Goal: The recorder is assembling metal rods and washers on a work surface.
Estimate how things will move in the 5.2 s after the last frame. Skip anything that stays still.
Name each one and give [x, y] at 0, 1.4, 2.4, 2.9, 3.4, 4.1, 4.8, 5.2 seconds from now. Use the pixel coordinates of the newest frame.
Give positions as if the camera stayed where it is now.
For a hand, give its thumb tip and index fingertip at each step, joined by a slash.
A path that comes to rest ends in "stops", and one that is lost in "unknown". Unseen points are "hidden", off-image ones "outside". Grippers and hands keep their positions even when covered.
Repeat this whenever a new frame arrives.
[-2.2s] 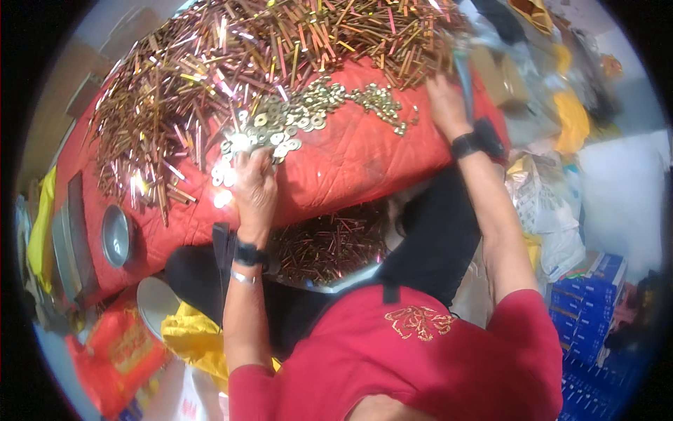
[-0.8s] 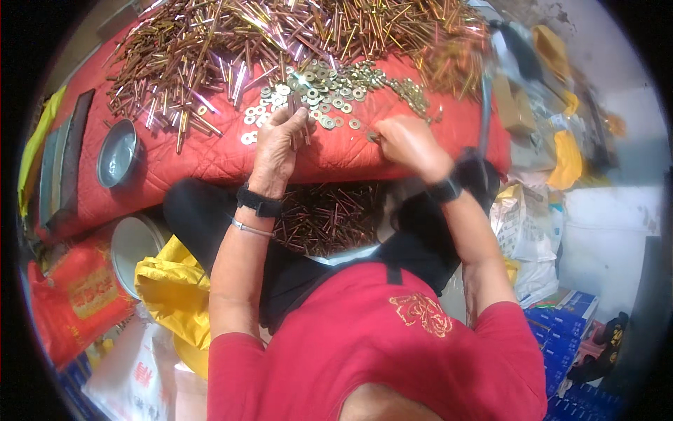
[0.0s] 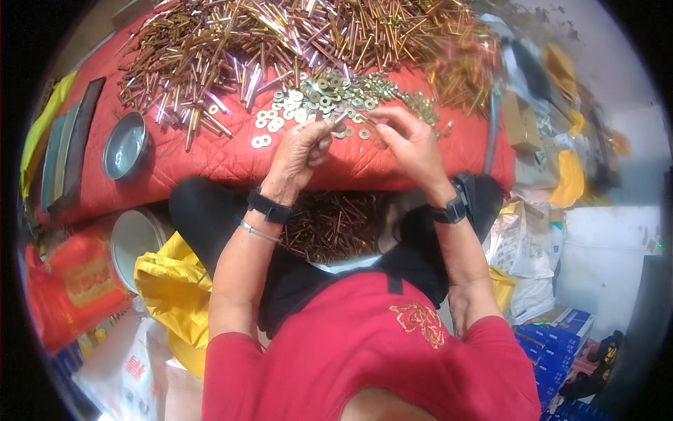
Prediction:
copper-coloured metal sleeve: [334, 123] [315, 132] [355, 132] [353, 142] [361, 150] [362, 146] stops
long brass-coloured bolt: [368, 119] [305, 153] hidden hidden hidden hidden hidden hidden
flat metal washer: [359, 116] [303, 160] hidden hidden hidden hidden hidden hidden
left hand: [328, 124]/[339, 129] [310, 123]/[323, 126] [348, 133]/[353, 143] [342, 139]/[349, 155] [354, 146]/[353, 161] [356, 147]/[355, 155] stops
right hand: [378, 130]/[370, 116] [432, 142]/[437, 138] [376, 124]/[374, 116] [373, 135]/[372, 125] [377, 142]/[378, 141] [372, 131]/[369, 116] [372, 128]/[370, 109] [374, 130]/[372, 108]

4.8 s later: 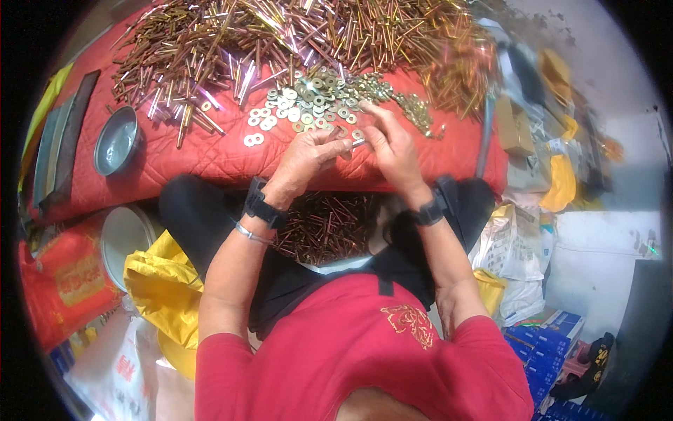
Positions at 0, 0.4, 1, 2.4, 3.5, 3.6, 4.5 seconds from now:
copper-coloured metal sleeve: [332, 134] [331, 133] [322, 139] [308, 124] [319, 123] [321, 124] [349, 162]
long brass-coloured bolt: hidden hidden hidden [364, 139] [363, 137] [352, 135] [362, 163]
flat metal washer: [357, 135] hidden hidden [358, 139] [360, 134] [349, 134] [361, 163]
left hand: [349, 143]/[347, 154] [348, 142]/[347, 155] [339, 146]/[338, 158] [305, 115]/[315, 125] [307, 117]/[310, 115] [305, 118]/[308, 115] [343, 156]/[347, 153]
right hand: [367, 129]/[366, 109] [369, 131]/[367, 109] [359, 137]/[353, 113] [369, 142]/[372, 139] [370, 141]/[364, 129] [362, 143]/[353, 129] [371, 165]/[357, 156]

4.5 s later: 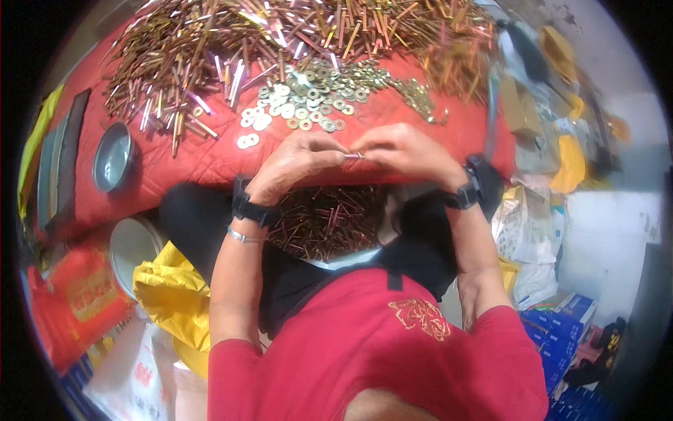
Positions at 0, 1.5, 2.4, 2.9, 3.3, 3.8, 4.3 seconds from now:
copper-coloured metal sleeve: [347, 156] [340, 124] [342, 133] [341, 128] [339, 132] stops
left hand: [340, 150]/[345, 147] [335, 127]/[338, 130] [340, 130]/[338, 140] [338, 128]/[336, 136] [339, 131]/[341, 135] stops
right hand: [370, 157]/[355, 150] [358, 113]/[351, 106] [350, 114]/[343, 92] [352, 118]/[347, 95] [351, 116]/[348, 89] [355, 115]/[352, 92] [350, 122]/[344, 104]

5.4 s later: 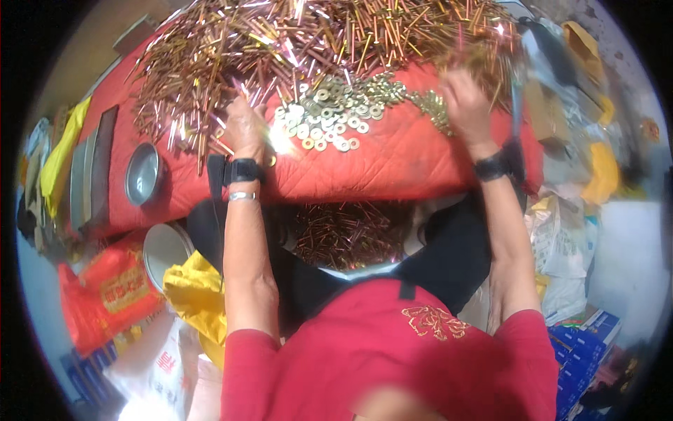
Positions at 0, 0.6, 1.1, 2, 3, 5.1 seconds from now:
copper-coloured metal sleeve: hidden [306, 123] [312, 115] [353, 167] [346, 160] [357, 137]
copper-coloured metal sleeve: hidden hidden [290, 112] [336, 141] hidden [334, 123]
long brass-coloured bolt: hidden [377, 129] [378, 140] [379, 165] [370, 162] hidden
flat metal washer: hidden [366, 125] [370, 138] [380, 165] [369, 161] hidden
left hand: [264, 104]/[245, 107] [300, 115]/[307, 113] [312, 121]/[320, 110] [343, 153]/[346, 163] [330, 136]/[340, 151] [348, 139]/[358, 150]
right hand: [443, 86]/[444, 81] [385, 130]/[385, 125] [375, 126]/[375, 125] [391, 160]/[380, 153] [377, 162]/[363, 156] [373, 125]/[367, 118]

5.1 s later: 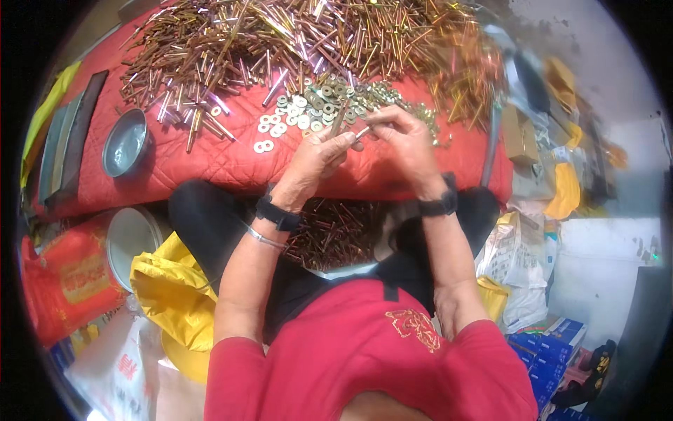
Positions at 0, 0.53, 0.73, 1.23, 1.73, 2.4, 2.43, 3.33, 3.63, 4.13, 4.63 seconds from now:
copper-coloured metal sleeve: [359, 135] [366, 149] [363, 141] [366, 153] [381, 151] [372, 150] [371, 150] [370, 151] [367, 156] [357, 195] hidden
copper-coloured metal sleeve: [340, 118] [346, 137] [340, 125] [346, 142] [349, 139] [352, 135] [352, 136] [348, 134] [346, 137] [353, 145] [312, 117]
left hand: [351, 134]/[357, 147] [359, 148]/[359, 162] [352, 142]/[356, 157] [363, 145]/[364, 165] [372, 154]/[368, 154] [364, 147]/[365, 162] [364, 148]/[365, 163] [361, 150]/[360, 164] [354, 155]/[354, 166] [358, 159]/[363, 162] [321, 124]/[330, 127]
right hand: [375, 126]/[370, 118] [382, 146]/[377, 141] [381, 131]/[374, 125] [386, 143]/[390, 143] [393, 140]/[396, 152] [382, 128]/[382, 106] [380, 128]/[379, 107] [378, 136]/[377, 117] [371, 138]/[369, 115] [422, 114]/[425, 107] [453, 116]/[456, 110]

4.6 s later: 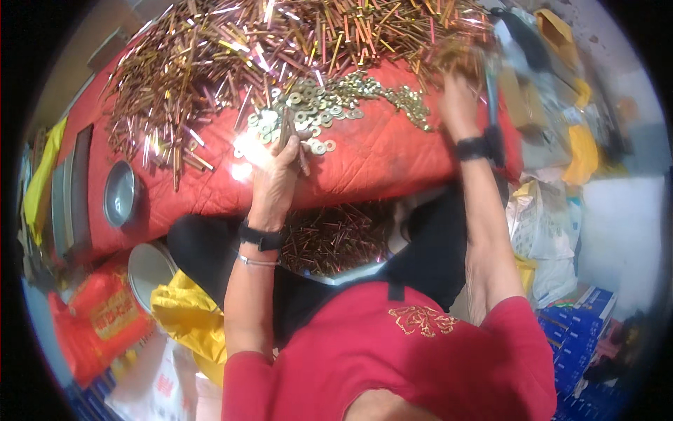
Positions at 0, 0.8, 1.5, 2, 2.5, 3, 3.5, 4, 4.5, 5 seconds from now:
copper-coloured metal sleeve: [302, 158] [305, 134] [317, 139] [326, 148] [320, 139] [307, 157] [292, 138] [326, 139] [322, 155] [335, 143]
copper-coloured metal sleeve: [285, 128] [280, 124] [289, 133] [303, 130] [289, 131] [272, 156] [263, 132] [290, 126] [296, 135] [300, 132]
long brass-coloured bolt: hidden [366, 113] [359, 127] [354, 141] [340, 144] [313, 156] [289, 168] [292, 173] [297, 179] hidden
flat metal washer: hidden hidden hidden [350, 140] [342, 144] [317, 164] [288, 172] [290, 178] [292, 184] hidden
left hand: [295, 134]/[307, 134] [295, 133]/[306, 126] [300, 139]/[301, 143] [312, 145]/[306, 151] [268, 122]/[306, 122] [289, 143]/[301, 142] [281, 130]/[301, 140] [315, 138]/[321, 160] [312, 150]/[312, 172] [321, 145]/[321, 164]
right hand: [446, 91]/[447, 84] [380, 114]/[372, 108] [374, 116]/[363, 112] [364, 144]/[354, 137] [345, 149]/[339, 147] [319, 105]/[313, 102] [366, 102]/[364, 93] [342, 122]/[339, 113] [347, 130]/[345, 130] [349, 125]/[340, 109]

